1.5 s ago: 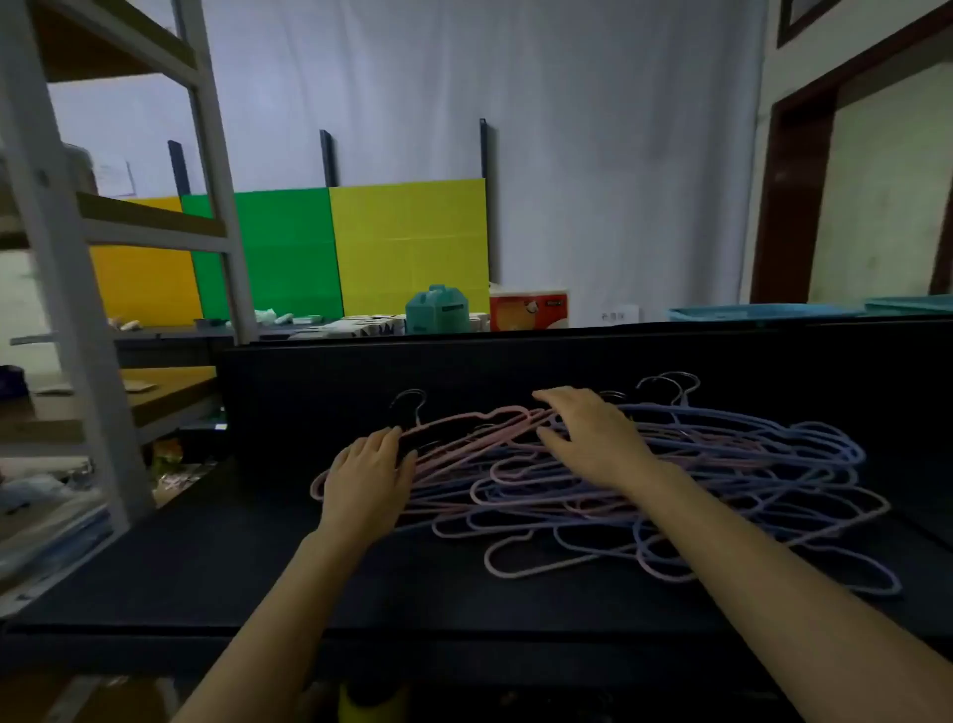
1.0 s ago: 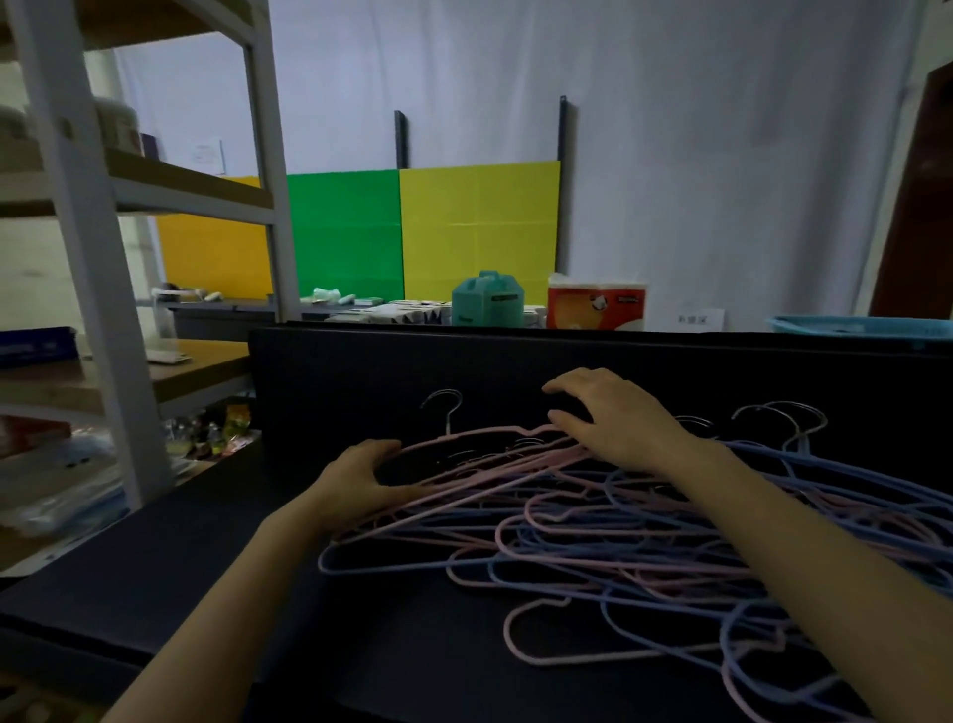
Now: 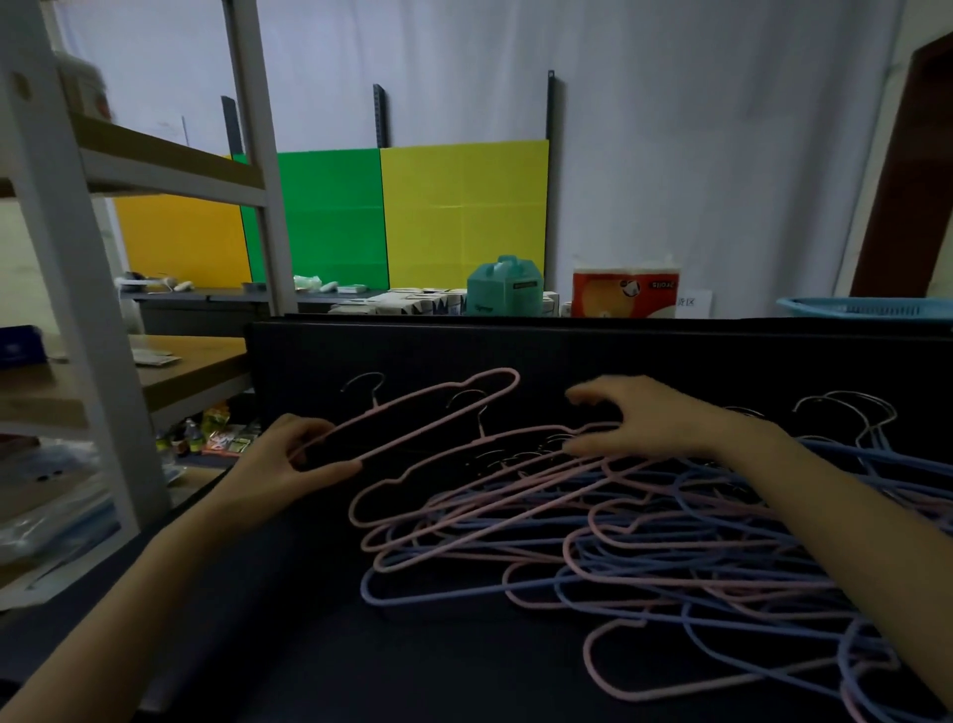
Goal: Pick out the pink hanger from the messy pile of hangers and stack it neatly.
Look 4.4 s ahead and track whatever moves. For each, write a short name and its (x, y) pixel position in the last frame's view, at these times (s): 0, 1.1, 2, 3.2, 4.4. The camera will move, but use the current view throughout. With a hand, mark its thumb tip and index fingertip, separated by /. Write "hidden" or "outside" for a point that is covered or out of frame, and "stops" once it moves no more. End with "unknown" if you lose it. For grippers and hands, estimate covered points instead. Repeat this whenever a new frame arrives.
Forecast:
pink hanger: (405, 422) (371, 422) (445, 402) outside outside
pink hanger: (491, 465) (470, 453) (532, 401) outside outside
left hand: (352, 467)/(344, 426) (305, 479)/(311, 425) (387, 456)/(374, 382) outside outside
right hand: (560, 444)/(560, 384) (505, 467)/(504, 403) (564, 414)/(586, 370) unknown

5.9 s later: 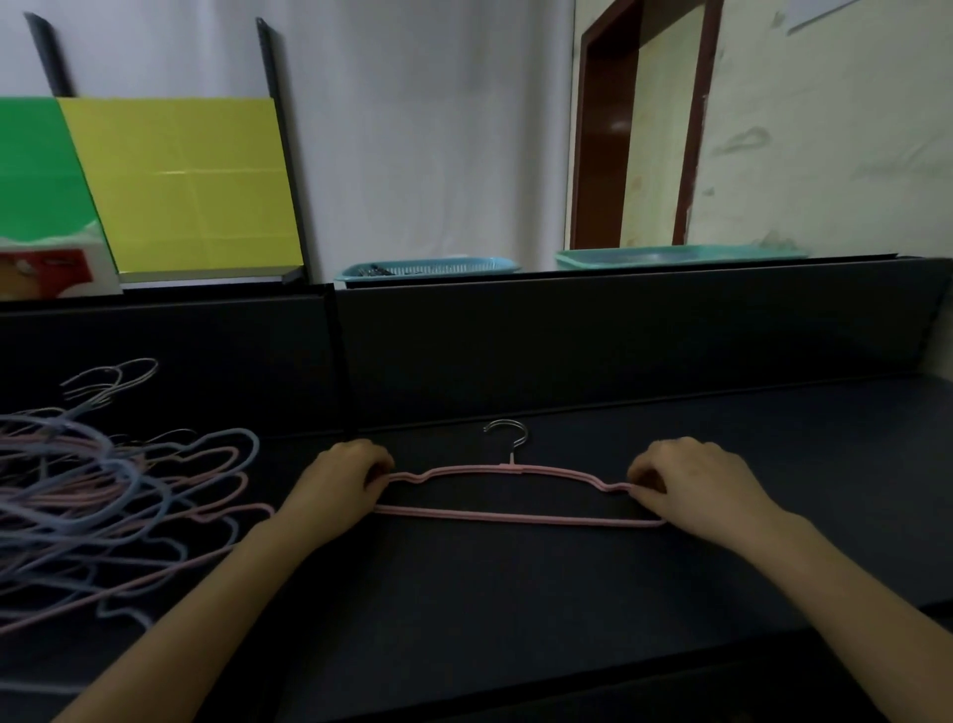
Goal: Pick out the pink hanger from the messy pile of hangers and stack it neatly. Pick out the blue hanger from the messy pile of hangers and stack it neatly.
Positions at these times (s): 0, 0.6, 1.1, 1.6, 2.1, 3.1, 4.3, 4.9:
blue hanger: (67, 447) (67, 447) (67, 447) (53, 449) (72, 415) (271, 365) (844, 436) (766, 406)
blue hanger: hidden hidden (106, 459) (106, 459) (142, 450) (147, 402) (702, 450) (724, 456)
left hand: (392, 473)/(401, 454) (224, 509)/(230, 462) outside outside outside outside/(28, 374) (703, 488)/(640, 420) (724, 471)/(667, 428)
right hand: (623, 480)/(615, 466) (401, 495)/(386, 443) outside/(41, 412) outside/(90, 416) outside/(145, 370) (228, 442)/(357, 340) (938, 514)/(918, 421) (826, 444)/(813, 387)

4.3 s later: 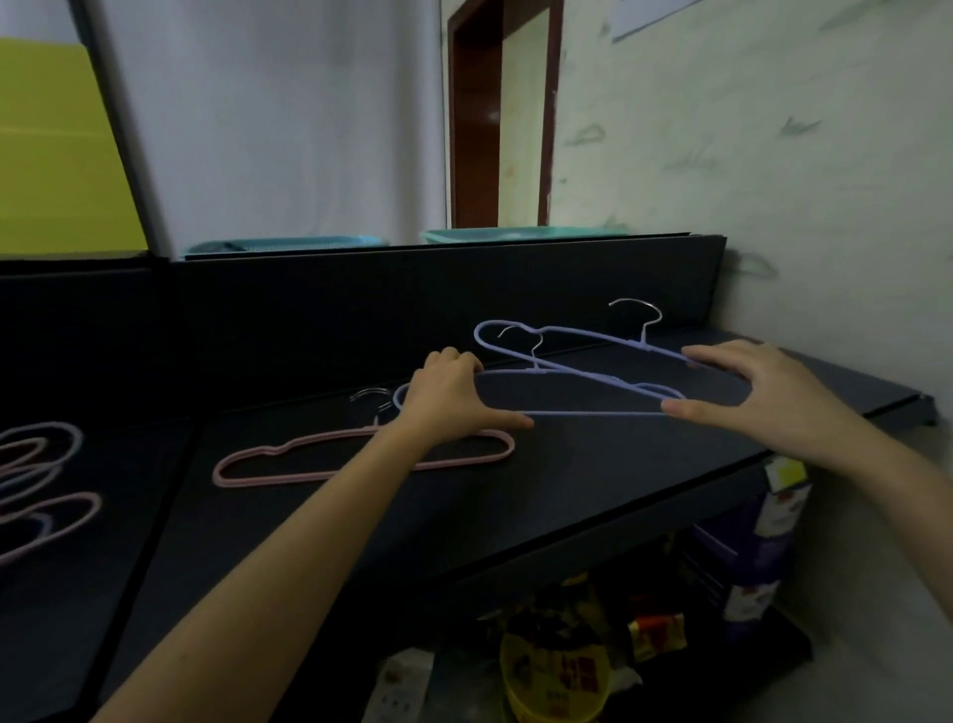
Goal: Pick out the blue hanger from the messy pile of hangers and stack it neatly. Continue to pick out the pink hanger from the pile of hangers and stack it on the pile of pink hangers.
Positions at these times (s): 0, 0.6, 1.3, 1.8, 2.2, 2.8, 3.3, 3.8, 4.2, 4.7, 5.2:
blue hanger: (618, 361) (590, 330) (581, 372) (596, 374) (605, 371) (444, 424) stops
blue hanger: (536, 392) (565, 391) (571, 385) (587, 385) (598, 379) (446, 428) stops
left hand: (529, 419)/(485, 372) (557, 409)/(517, 381) (471, 387)/(462, 375) (463, 387)/(463, 384) (460, 388)/(464, 382) (450, 381)/(437, 368) (293, 463)/(271, 441) outside outside outside outside
right hand: (666, 406)/(668, 346) (619, 374)/(618, 334) (583, 407)/(578, 365) (649, 398)/(646, 391) (652, 397)/(650, 392) (581, 376)/(559, 343) (437, 424)/(400, 395) outside outside outside outside

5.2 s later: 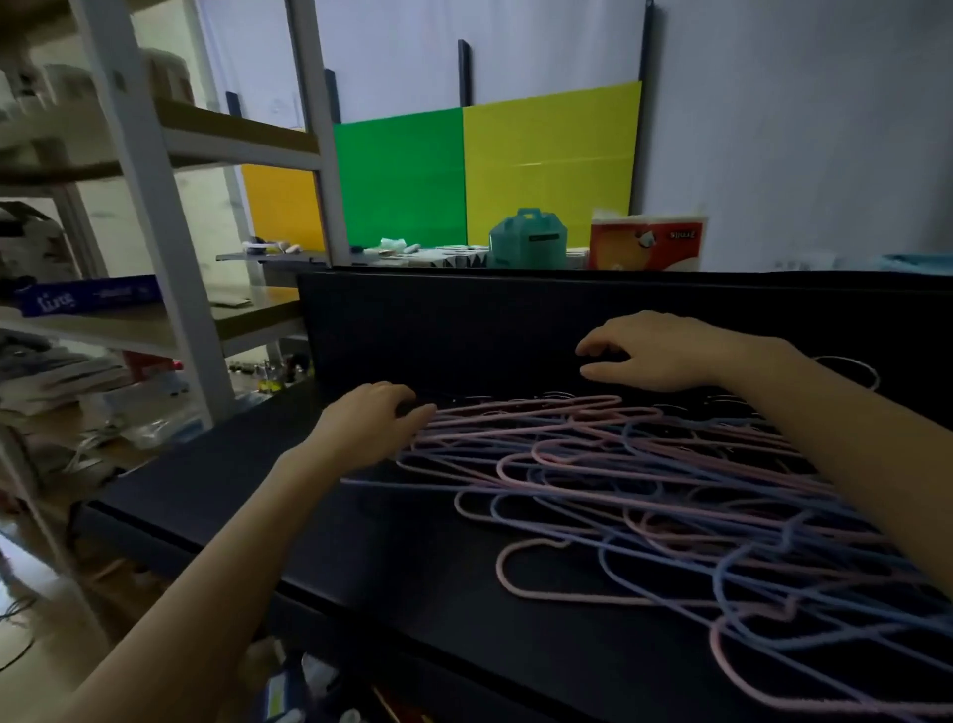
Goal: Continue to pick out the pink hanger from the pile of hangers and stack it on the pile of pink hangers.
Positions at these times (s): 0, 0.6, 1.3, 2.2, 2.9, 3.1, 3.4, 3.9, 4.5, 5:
pink hanger: (499, 414) (484, 389) (427, 355) (907, 434) outside outside outside outside outside outside
pink hanger: (506, 428) (506, 428) (498, 417) outside hidden hidden hidden outside outside outside
left hand: (438, 404)/(416, 407) (467, 407)/(440, 409) (386, 383)/(387, 357) (837, 491)/(775, 385) unknown
right hand: (575, 369)/(570, 344) (571, 368)/(587, 348) (501, 417)/(532, 375) outside unknown

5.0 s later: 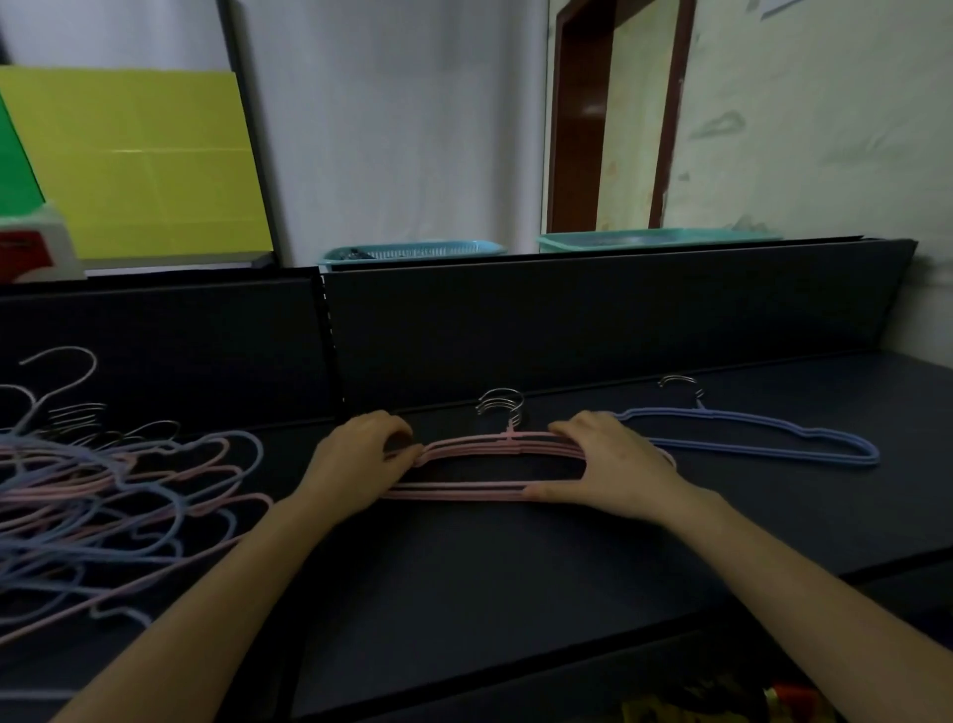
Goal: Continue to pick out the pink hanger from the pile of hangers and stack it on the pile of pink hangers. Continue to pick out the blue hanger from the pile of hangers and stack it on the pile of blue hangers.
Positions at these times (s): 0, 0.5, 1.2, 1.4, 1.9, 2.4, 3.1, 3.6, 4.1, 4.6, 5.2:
blue hanger: hidden hidden hidden hidden outside outside outside outside (75, 424) (127, 416) (51, 484)
blue hanger: hidden hidden hidden hidden (10, 519) (10, 519) (10, 519) (58, 529) (112, 507) (121, 507) (187, 521)
left hand: (422, 441)/(416, 427) (410, 458)/(411, 445) (395, 456)/(394, 451) (396, 458)/(392, 452) (375, 475)/(373, 449) outside outside outside outside outside outside/(14, 513)
right hand: (521, 488)/(542, 415) (599, 455)/(593, 430) (618, 458)/(632, 461) (619, 455)/(632, 457) (509, 469)/(486, 432) (177, 573)/(160, 517) outside/(73, 432) (28, 513)/(85, 391) (142, 477)/(172, 361) (199, 460)/(222, 357) (133, 569)/(200, 431)

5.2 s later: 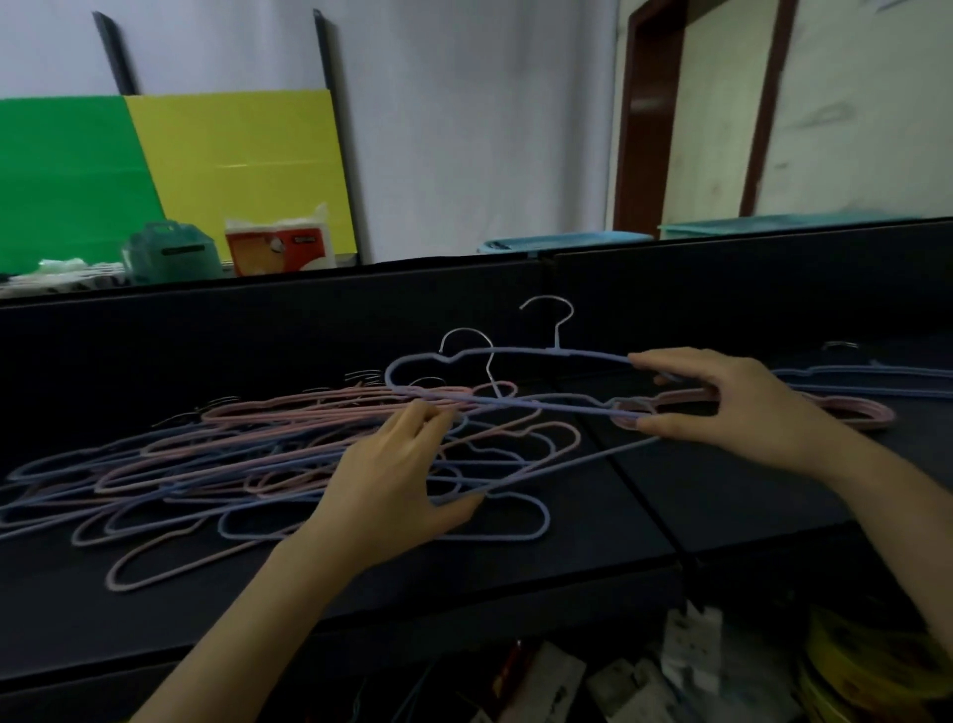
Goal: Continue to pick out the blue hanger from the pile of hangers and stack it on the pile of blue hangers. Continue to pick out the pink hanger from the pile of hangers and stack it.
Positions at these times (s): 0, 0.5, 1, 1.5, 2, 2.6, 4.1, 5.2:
blue hanger: (856, 380) (856, 380) (856, 380) (856, 380) (856, 380) (856, 380) outside outside
blue hanger: (856, 383) (856, 383) (856, 383) (856, 383) (856, 383) (856, 383) outside outside
blue hanger: (543, 382) (846, 354) outside outside outside outside (935, 368) outside
blue hanger: (514, 440) (716, 419) (937, 395) (944, 369) (916, 376) (932, 371) (923, 374) outside
left hand: (489, 493)/(460, 415) (713, 461)/(658, 368) (929, 420)/(877, 353) (909, 387)/(874, 341) (867, 389)/(842, 352) (871, 345)/(813, 344) (780, 366)/(773, 361) (744, 425)/(700, 401)
right hand: (641, 427)/(617, 350) outside/(921, 343) outside outside outside outside outside (839, 393)/(793, 361)

